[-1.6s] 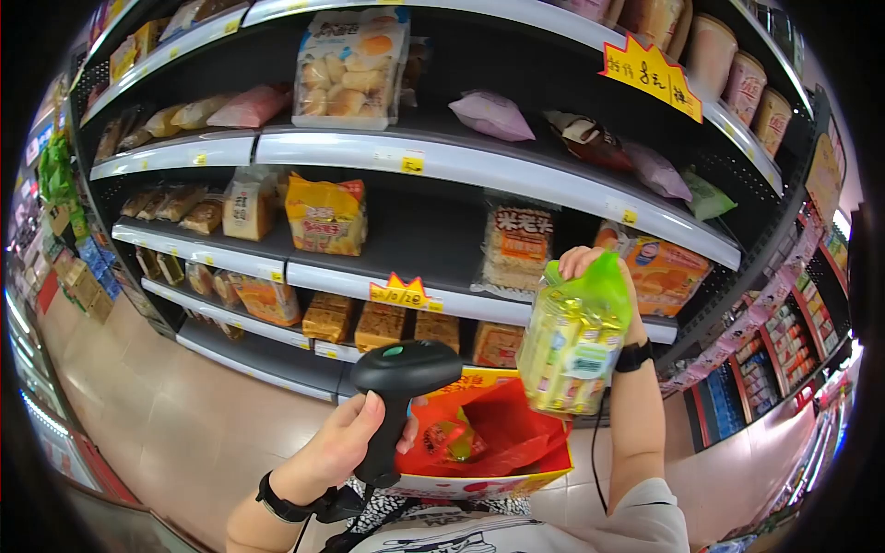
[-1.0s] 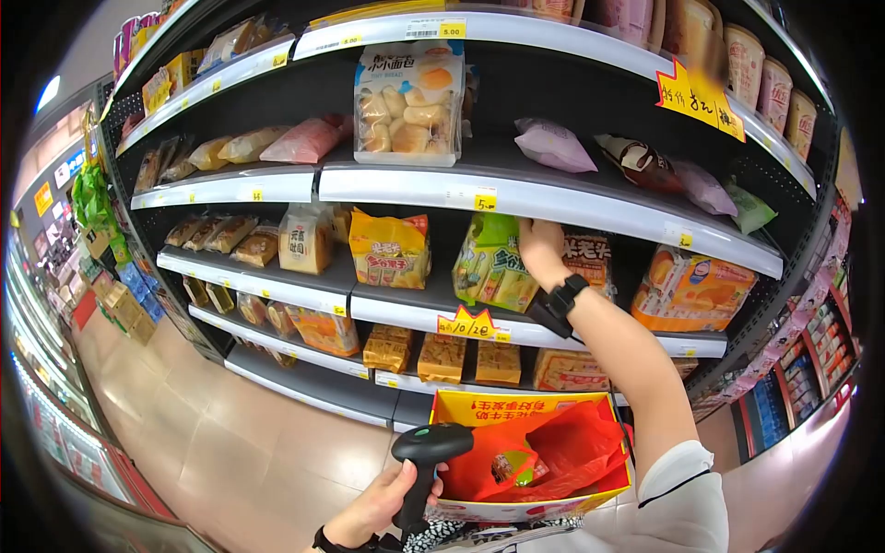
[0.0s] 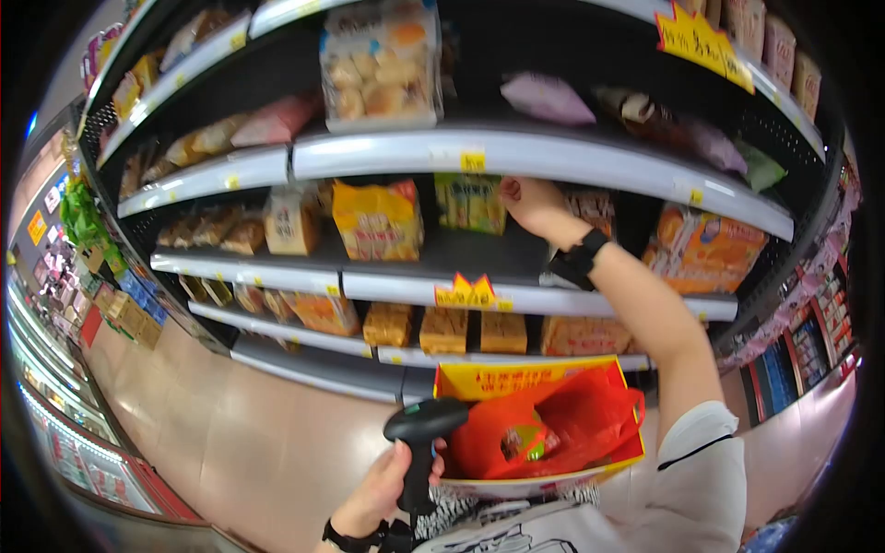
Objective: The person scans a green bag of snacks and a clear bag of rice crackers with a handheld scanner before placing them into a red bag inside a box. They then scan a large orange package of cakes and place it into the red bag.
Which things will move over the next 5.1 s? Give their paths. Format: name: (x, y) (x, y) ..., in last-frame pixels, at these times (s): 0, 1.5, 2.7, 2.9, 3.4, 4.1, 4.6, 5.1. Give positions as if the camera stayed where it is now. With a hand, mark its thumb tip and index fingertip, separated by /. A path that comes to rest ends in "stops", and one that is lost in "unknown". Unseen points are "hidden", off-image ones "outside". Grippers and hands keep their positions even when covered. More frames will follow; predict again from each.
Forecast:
black handheld barcode scanner: (423, 437) (449, 429) (554, 407) (560, 405) (564, 410) (452, 438) (441, 440) (443, 436)
green snack bag: (527, 441) (595, 397) (700, 341) (696, 344) (692, 346) (523, 249) (470, 222) (456, 224)
left hand: (397, 440)/(441, 444) (425, 428)/(463, 434) (532, 401)/(570, 429) (540, 400)/(575, 431) (546, 411)/(578, 440) (435, 437)/(470, 450) (421, 438)/(460, 451) (422, 436)/(462, 447)
right hand: (503, 198)/(508, 195) (640, 390)/(632, 383) (739, 294)/(731, 288) (732, 298)/(722, 294) (722, 298)/(711, 293) (556, 204)/(555, 200) (475, 182)/(479, 171) (459, 186)/(461, 177)

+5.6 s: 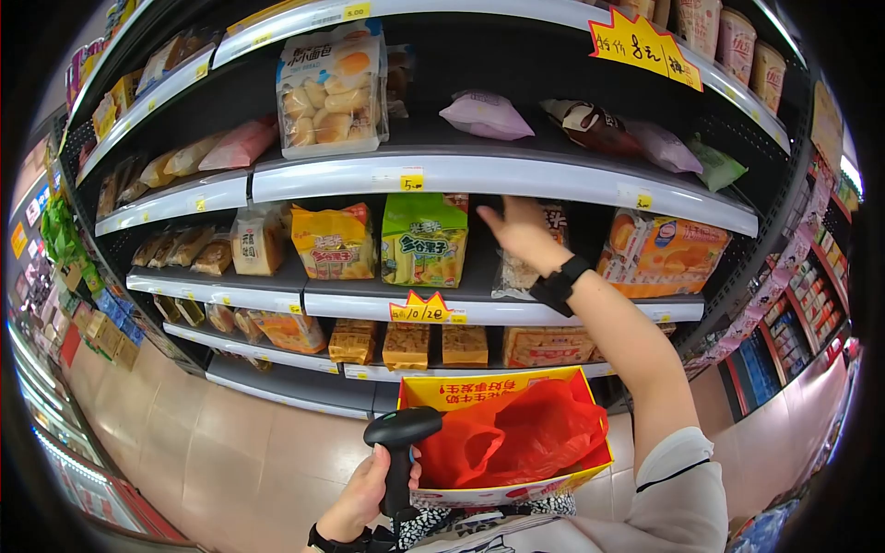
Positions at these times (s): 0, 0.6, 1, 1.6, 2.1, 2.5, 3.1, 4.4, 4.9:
black handheld barcode scanner: (398, 445) (397, 444) (402, 442) (402, 431) (482, 429) (546, 423) (562, 429) (443, 427) (459, 411)
clear bag of rice crackers: (532, 256) (535, 250) (539, 251) (594, 308) (681, 378) (682, 367) (678, 361) (570, 355) (587, 360)
red plastic bag: (509, 437) (509, 437) (509, 437) (509, 437) (509, 437) (509, 437) (509, 437) (509, 437) (535, 448)
left hand: (377, 442)/(418, 455) (371, 440)/(415, 451) (376, 440)/(418, 452) (367, 432)/(419, 441) (441, 437)/(497, 432) (524, 429)/(554, 431) (551, 435)/(566, 447) (445, 440)/(469, 419) (463, 431)/(480, 416)
right hand: (483, 209)/(501, 185) (542, 238)/(553, 243) (549, 234)/(556, 239) (610, 295)/(580, 299) (664, 356)/(645, 374) (668, 352)/(646, 360) (654, 340)/(639, 344) (611, 356)/(598, 325) (625, 376)/(608, 347)

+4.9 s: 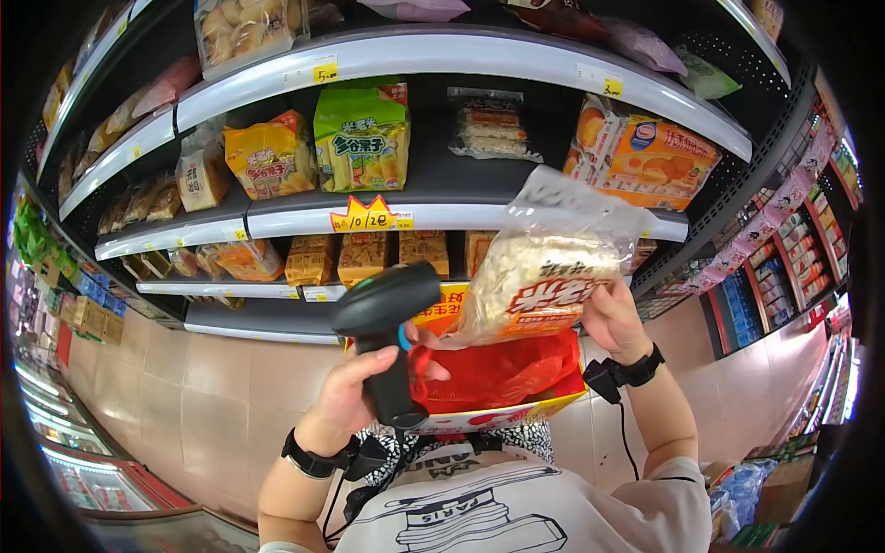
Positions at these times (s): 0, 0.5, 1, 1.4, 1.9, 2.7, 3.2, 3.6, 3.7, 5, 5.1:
black handheld barcode scanner: (384, 328) (332, 314) (327, 318) (334, 330) (306, 323) (315, 335) (289, 342) (301, 355) (310, 351) (495, 363) (496, 362)
clear bag of rice crackers: (549, 270) (470, 321) (450, 364) (429, 376) (478, 360) hidden hidden hidden hidden hidden hidden
clear bag of rice crackers: (492, 126) (492, 126) (492, 126) (492, 126) (492, 126) (489, 140) (490, 145) (512, 181) (540, 199) (689, 250) (690, 251)
red plastic bag: (498, 371) (472, 376) (444, 360) (461, 373) (448, 362) (472, 351) stops
left hand: (388, 352)/(412, 334) (333, 335)/(359, 307) (333, 349)/(358, 281) (339, 357)/(361, 292) (307, 345)/(331, 296) (323, 358)/(350, 328) (294, 362)/(316, 338) (306, 375)/(328, 344) (314, 381)/(339, 348) (502, 399)/(523, 392) (502, 399)/(521, 396)
right hand: (594, 291)/(574, 255) (523, 335)/(510, 285) (490, 361)/(480, 337) (458, 373)/(451, 366) (558, 407)/(545, 386) (488, 106)/(502, 93) (487, 120)/(488, 117) (541, 160)/(520, 168) (588, 188)/(553, 187) (678, 202)/(646, 180) (680, 203)/(646, 182)

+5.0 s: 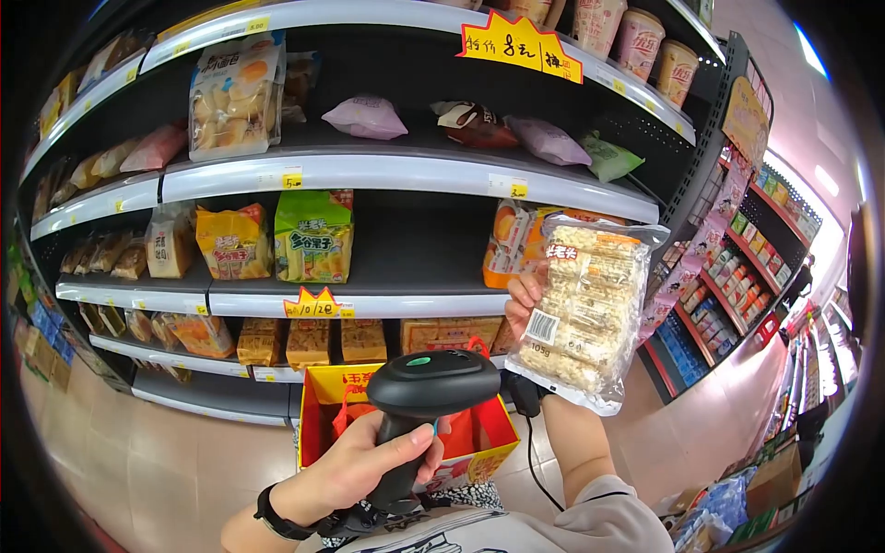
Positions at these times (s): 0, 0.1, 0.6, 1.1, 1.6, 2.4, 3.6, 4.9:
black handheld barcode scanner: (422, 405) (423, 405) (412, 406) (300, 393) (344, 396) (274, 367) (285, 410) (361, 514)
clear bag of rice crackers: (586, 312) (587, 313) (590, 316) (484, 283) (436, 312) (393, 383) (391, 419) (402, 422)
red plastic bag: (456, 433) (456, 433) (456, 433) (456, 433) (410, 402) (382, 393) (393, 421) (405, 440)
left hand: (429, 427)/(447, 428) (429, 428)/(446, 431) (417, 432)/(432, 430) (298, 406)/(315, 393) (341, 418)/(360, 405) (262, 382)/(291, 369) (271, 445)/(304, 418) (360, 532)/(332, 513)
right hand: (573, 277)/(542, 264) (573, 277)/(542, 265) (583, 277)/(548, 267) (532, 268)/(516, 246) (473, 301)/(475, 278) (417, 381)/(413, 352) (440, 431)/(451, 414) (518, 438)/(521, 431)

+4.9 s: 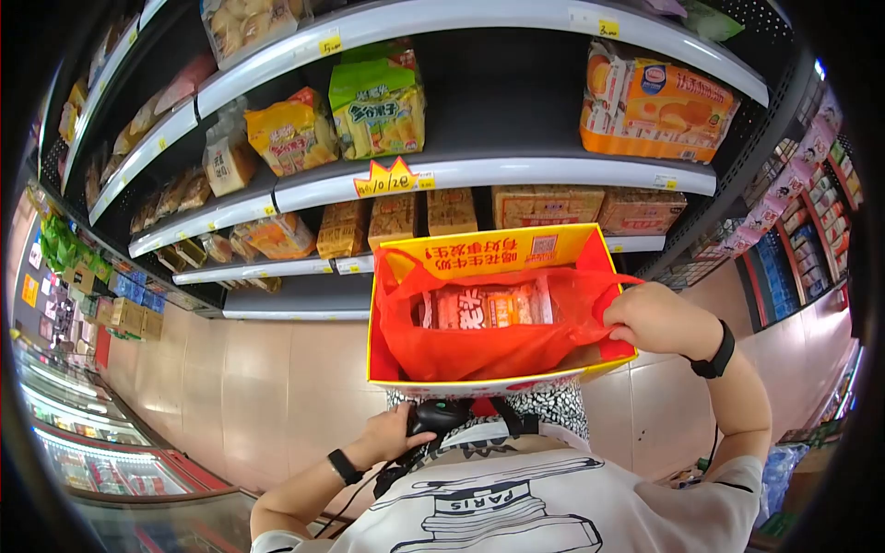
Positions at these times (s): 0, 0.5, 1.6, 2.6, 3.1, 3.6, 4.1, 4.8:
red plastic bag: (487, 329) (488, 327) (478, 325) (461, 338) (464, 331) (483, 319) stops
left hand: (432, 436)/(407, 413) (371, 319)/(369, 257) (463, 264)/(478, 276) (448, 277)/(453, 301) (445, 276)/(441, 295) (415, 256)/(409, 268) (432, 274)/(416, 280) (380, 417)/(377, 405)
right hand: (618, 338)/(622, 330) (620, 293)/(622, 288) (485, 263)/(468, 254) (462, 310)/(443, 277) (493, 324)/(499, 310) (598, 357)/(596, 355) (579, 349)/(593, 339) (606, 290)/(606, 281)

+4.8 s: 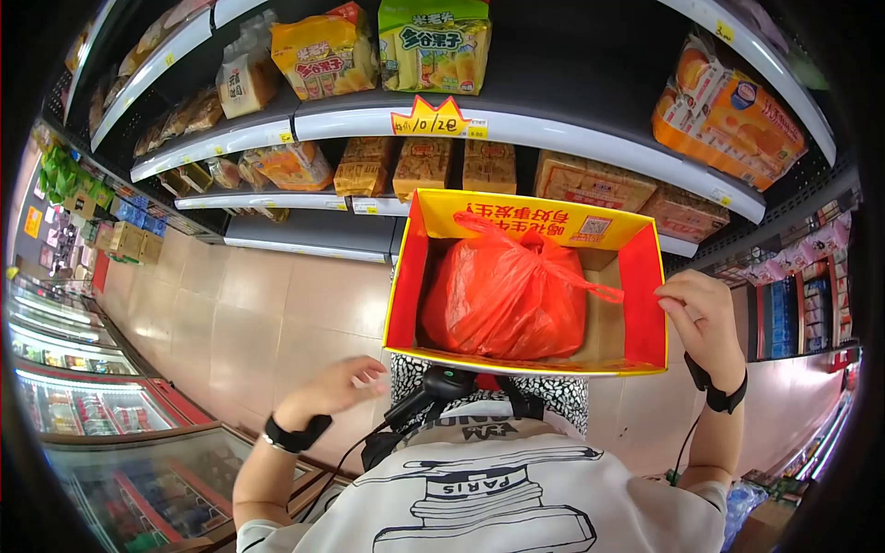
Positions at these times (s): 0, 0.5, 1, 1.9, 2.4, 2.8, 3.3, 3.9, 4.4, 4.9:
black handheld barcode scanner: (438, 387) (443, 385) (306, 374) (506, 195) (538, 211) (508, 209) (469, 177) (369, 175) (360, 160) (390, 158)
clear bag of rice crackers: hidden hidden hidden hidden hidden hidden (557, 280) (557, 280) (557, 280) (515, 296)
yellow and red cardboard box: (526, 285) (537, 286) (563, 282) (536, 284) stops
left hand: (383, 386)/(381, 371) (420, 412)/(414, 388) (306, 407)/(308, 392) (511, 234)/(508, 223) (533, 292)/(521, 234) (481, 266)/(480, 231) (459, 235)/(454, 215) (382, 231)/(384, 197) (391, 225)/(388, 175) (415, 225)/(413, 177)
right hand: (662, 306)/(665, 296) (666, 317)/(669, 312) (677, 303)/(679, 299) (542, 278)/(540, 264) (532, 280)/(534, 264) (582, 296)/(585, 272) (636, 324)/(646, 307) (686, 332)/(669, 297) (558, 380)/(588, 365) (493, 292)/(497, 277)

